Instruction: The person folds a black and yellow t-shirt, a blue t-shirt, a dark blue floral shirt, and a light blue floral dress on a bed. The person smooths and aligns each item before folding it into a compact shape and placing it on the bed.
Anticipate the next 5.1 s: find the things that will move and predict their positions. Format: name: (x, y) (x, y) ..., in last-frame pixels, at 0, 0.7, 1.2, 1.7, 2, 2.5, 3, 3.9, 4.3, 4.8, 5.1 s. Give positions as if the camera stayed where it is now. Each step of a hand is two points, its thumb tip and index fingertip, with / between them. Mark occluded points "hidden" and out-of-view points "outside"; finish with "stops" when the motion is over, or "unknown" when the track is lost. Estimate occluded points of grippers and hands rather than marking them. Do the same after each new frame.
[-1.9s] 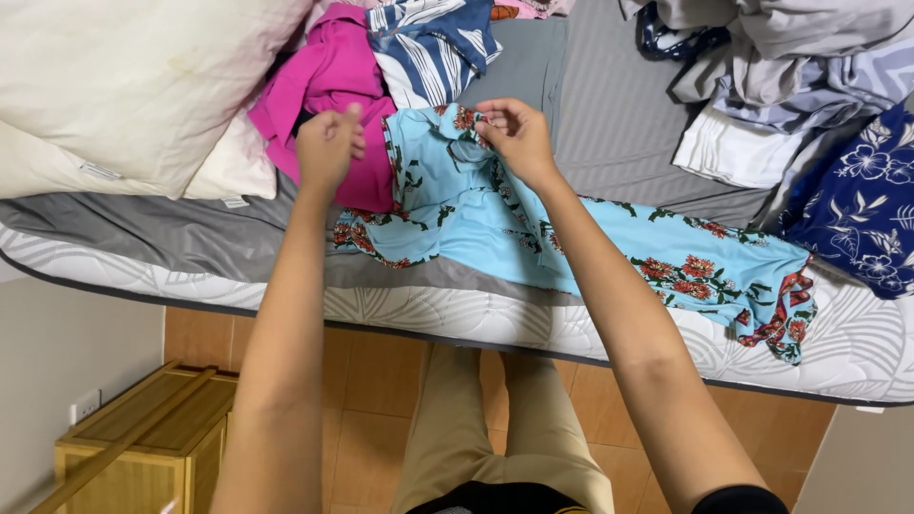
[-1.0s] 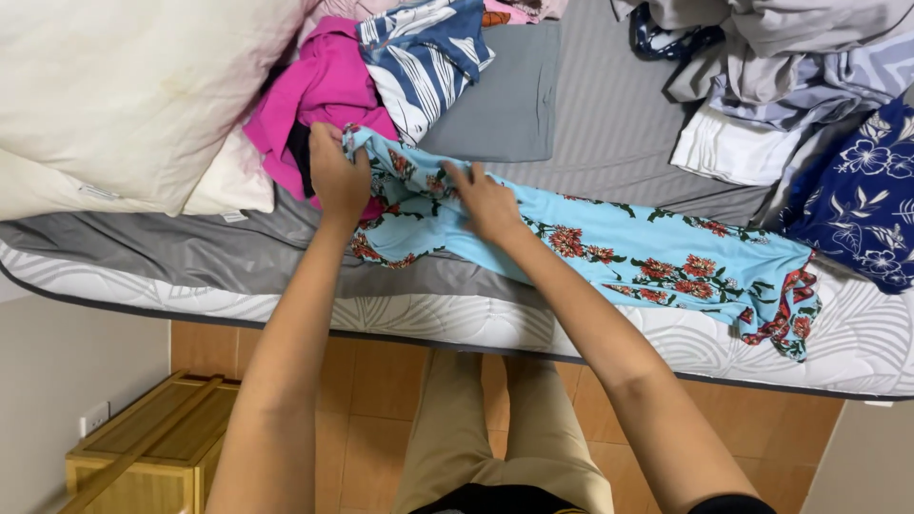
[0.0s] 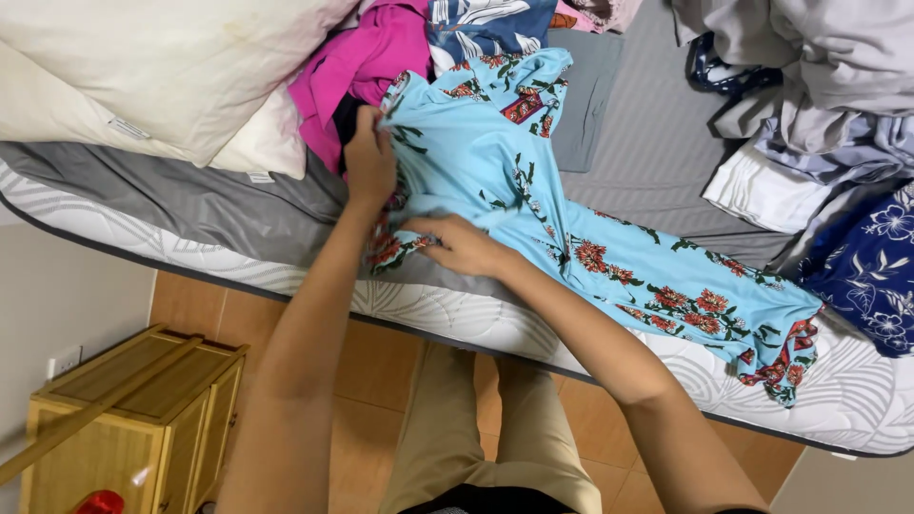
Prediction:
light blue floral dress: (574, 254) (589, 249) (587, 252) (586, 244) (586, 245) (580, 244) (575, 241) (589, 242) (590, 254) (584, 255) (579, 244)
left hand: (388, 126)/(381, 118) (412, 200)/(412, 195) (382, 213)/(385, 217) (393, 193)/(390, 191) (431, 178)/(437, 153) (397, 139)/(371, 126) (422, 92)/(415, 53) (384, 160)/(392, 131) (413, 154)/(400, 154) (353, 160)/(344, 144) (488, 202)/(497, 170)
right hand: (425, 245)/(403, 227) (466, 174)/(444, 171) (469, 171)/(493, 140) (505, 153)/(511, 140) (505, 159)/(511, 139) (484, 233)/(475, 223) (554, 118)/(552, 110) (480, 229)/(474, 201) (507, 204)/(505, 191) (600, 287)/(621, 253) (710, 300)/(739, 288)

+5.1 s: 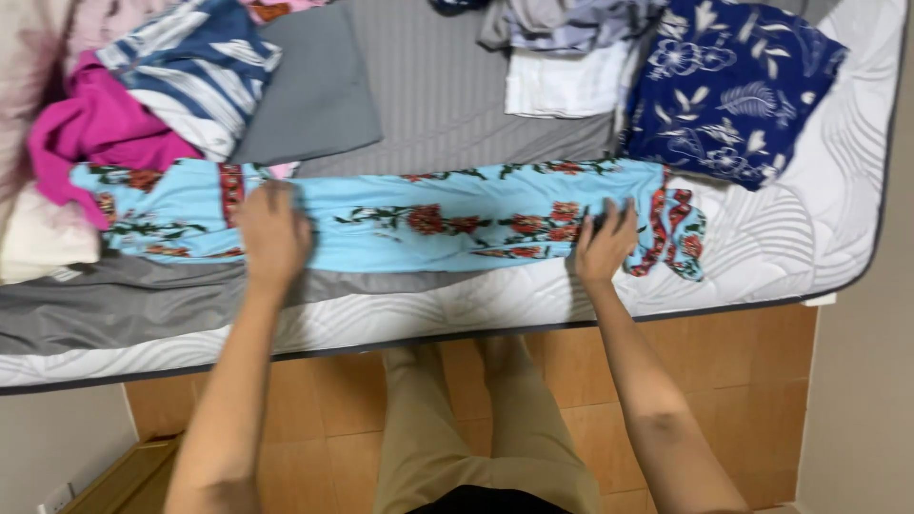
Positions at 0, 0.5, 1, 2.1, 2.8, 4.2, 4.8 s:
light blue floral dress: (410, 221) (409, 203) (400, 200) (396, 200) (403, 198) (411, 205) (426, 208)
left hand: (297, 218)/(283, 187) (444, 240)/(420, 195) (429, 239)/(412, 195) (432, 240)/(413, 194) (432, 239)/(410, 191) (561, 232)/(561, 227) (543, 213)/(542, 211)
right hand: (578, 221)/(597, 199) (715, 185)/(716, 186) (638, 203)/(626, 201) (666, 198)/(681, 184) (660, 195)/(647, 200) (686, 195)/(684, 193) (720, 211)/(720, 201)

